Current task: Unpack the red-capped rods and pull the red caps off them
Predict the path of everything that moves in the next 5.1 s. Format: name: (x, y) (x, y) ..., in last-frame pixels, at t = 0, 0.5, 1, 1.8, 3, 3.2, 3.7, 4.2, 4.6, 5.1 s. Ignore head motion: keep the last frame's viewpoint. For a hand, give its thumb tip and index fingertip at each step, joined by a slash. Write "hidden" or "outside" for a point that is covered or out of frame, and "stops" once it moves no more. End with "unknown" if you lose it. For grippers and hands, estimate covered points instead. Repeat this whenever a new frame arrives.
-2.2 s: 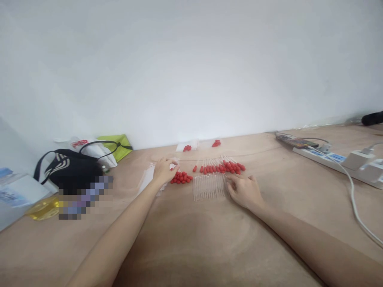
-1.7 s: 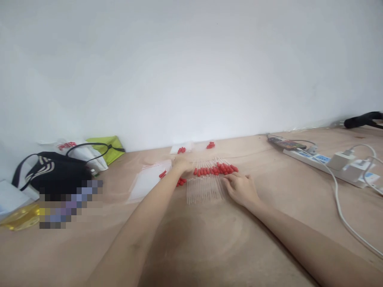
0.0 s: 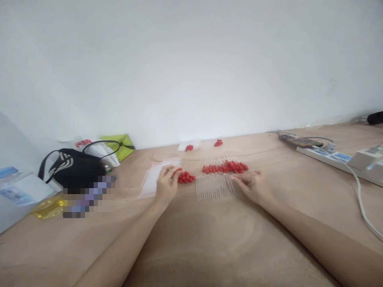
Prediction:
red cap: (179, 170) (167, 170) (160, 171) hidden hidden hidden hidden hidden hidden hidden
clear glass rod: (230, 178) (232, 183) (231, 186) hidden hidden hidden hidden hidden hidden hidden
red cap: hidden hidden hidden hidden (210, 203) (190, 191) (166, 167) hidden hidden hidden
clear glass rod: hidden hidden hidden hidden (217, 202) (231, 180) (238, 181) hidden hidden hidden
red cap: hidden hidden hidden hidden (192, 166) (192, 166) (192, 166) (189, 159) (189, 154) (209, 200)
clear glass rod: hidden hidden hidden hidden (198, 161) (198, 161) (198, 161) (198, 157) (197, 155) (217, 199)
left hand: (178, 173)/(182, 170) (173, 169)/(171, 166) (164, 167)/(165, 168) (205, 166)/(201, 167) (206, 201)/(207, 204) (190, 190)/(194, 189) (170, 168)/(169, 167) (189, 160)/(186, 160) (190, 160)/(190, 159) (210, 199)/(209, 199)
right hand: (235, 179)/(232, 182) (241, 179)/(237, 178) (233, 181)/(233, 181) (241, 176)/(237, 176) (222, 201)/(222, 203) (235, 183)/(232, 185) (244, 178)/(239, 178) (238, 178)/(237, 184) (240, 173)/(236, 172) (220, 199)/(216, 198)

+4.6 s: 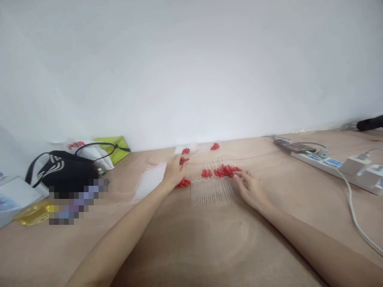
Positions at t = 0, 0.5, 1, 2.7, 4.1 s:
red cap: (183, 161) (202, 207) (202, 211) hidden hidden
clear glass rod: (193, 159) (212, 206) (211, 210) hidden hidden
left hand: (186, 164)/(186, 163) (205, 205)/(205, 204) (202, 207)/(204, 211) (204, 171)/(200, 176) (205, 197)/(205, 194)
right hand: (236, 177)/(232, 177) (215, 205)/(212, 203) (218, 207)/(217, 210) (234, 180)/(232, 182) (217, 196)/(214, 196)

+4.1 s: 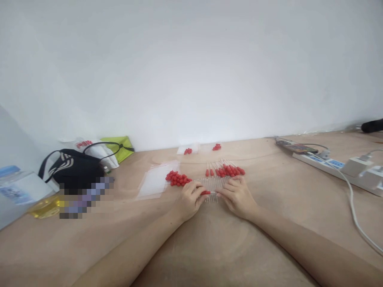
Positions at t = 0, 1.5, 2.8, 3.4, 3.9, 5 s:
red cap: (205, 193) (149, 171) (170, 169) hidden hidden hidden
clear glass rod: (214, 193) (227, 176) (232, 186) hidden hidden hidden
left hand: (207, 195)/(207, 193) (150, 175)/(150, 169) (178, 169)/(177, 168) (192, 167)/(191, 168) (191, 160)/(190, 159) (205, 174)/(200, 173)
right hand: (219, 194)/(215, 194) (230, 177)/(226, 178) (233, 179)/(232, 180) stops

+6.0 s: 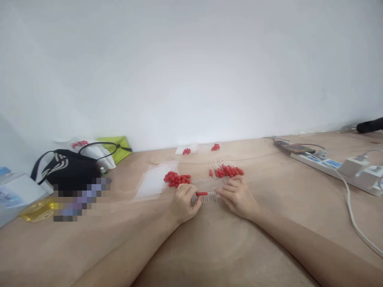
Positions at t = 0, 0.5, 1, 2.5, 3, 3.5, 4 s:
red cap: (202, 194) (206, 203) (182, 180) hidden hidden hidden hidden
clear glass rod: (213, 194) (214, 202) (227, 176) (233, 187) hidden hidden hidden
red cap: (211, 173) (211, 173) (211, 173) hidden (197, 193) (204, 199) (183, 191)
clear glass rod: hidden hidden hidden hidden (211, 187) (213, 199) (230, 179)
left hand: (199, 195)/(200, 195) (206, 204)/(202, 208) (179, 182)/(183, 179) (212, 171)/(208, 174) (195, 194)/(194, 197) (205, 202)/(206, 198) (181, 191)/(185, 189)
right hand: (219, 195)/(215, 192) (221, 201)/(220, 204) (237, 177)/(235, 183) (234, 180)/(233, 187) (222, 195)/(219, 178) (218, 200)/(215, 199) (236, 182)/(233, 184)

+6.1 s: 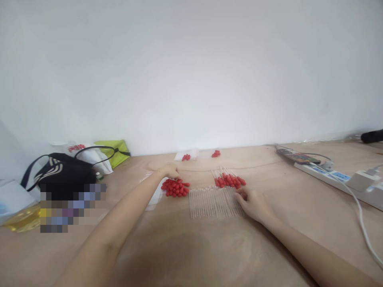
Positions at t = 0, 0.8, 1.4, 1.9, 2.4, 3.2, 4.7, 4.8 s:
red cap: hidden hidden (195, 213) (203, 222) (180, 208) (172, 175) hidden hidden
clear glass rod: hidden hidden (211, 211) (210, 222) (223, 206) (216, 197) hidden hidden
red cap: hidden hidden hidden hidden hidden hidden (223, 200) (221, 209)
clear glass rod: hidden hidden hidden hidden hidden hidden (207, 199) (208, 209)
left hand: (180, 179)/(177, 178) (224, 173)/(224, 178) (196, 216)/(192, 218) (202, 225)/(204, 221) (181, 211)/(185, 210) (178, 176)/(176, 177) (195, 211)/(199, 196) (199, 213)/(203, 204)
right hand: (238, 194)/(236, 194) (243, 188)/(241, 187) (217, 216)/(214, 201) (218, 221)/(216, 222) (229, 210)/(226, 211) (217, 197)/(218, 200) (226, 200)/(224, 199) (226, 209)/(224, 208)

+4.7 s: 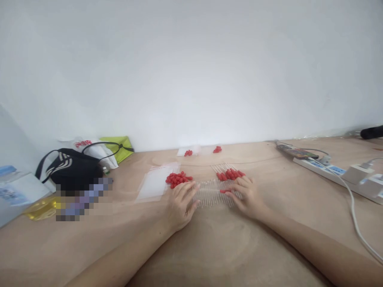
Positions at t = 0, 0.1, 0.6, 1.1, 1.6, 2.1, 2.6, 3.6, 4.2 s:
red cap: (224, 191) (222, 199) (217, 206) (219, 209) (247, 176) (243, 181) (232, 188) hidden hidden
clear glass rod: (209, 191) (210, 200) (209, 206) (209, 209) (185, 182) (197, 185) hidden hidden hidden
left hand: (198, 201)/(201, 188) (202, 203)/(206, 195) (204, 205)/(204, 209) (202, 207)/(204, 212) (179, 188)/(182, 188) (192, 192)/(198, 187) (204, 197)/(205, 189) (176, 168)/(174, 171) (229, 173)/(222, 178)
right hand: (227, 191)/(225, 191) (227, 199)/(225, 199) (217, 208)/(216, 205) (219, 211)/(220, 209) (244, 178)/(243, 179) (242, 180)/(243, 179) (233, 190)/(238, 190) (235, 190)/(234, 186) (243, 180)/(244, 181)

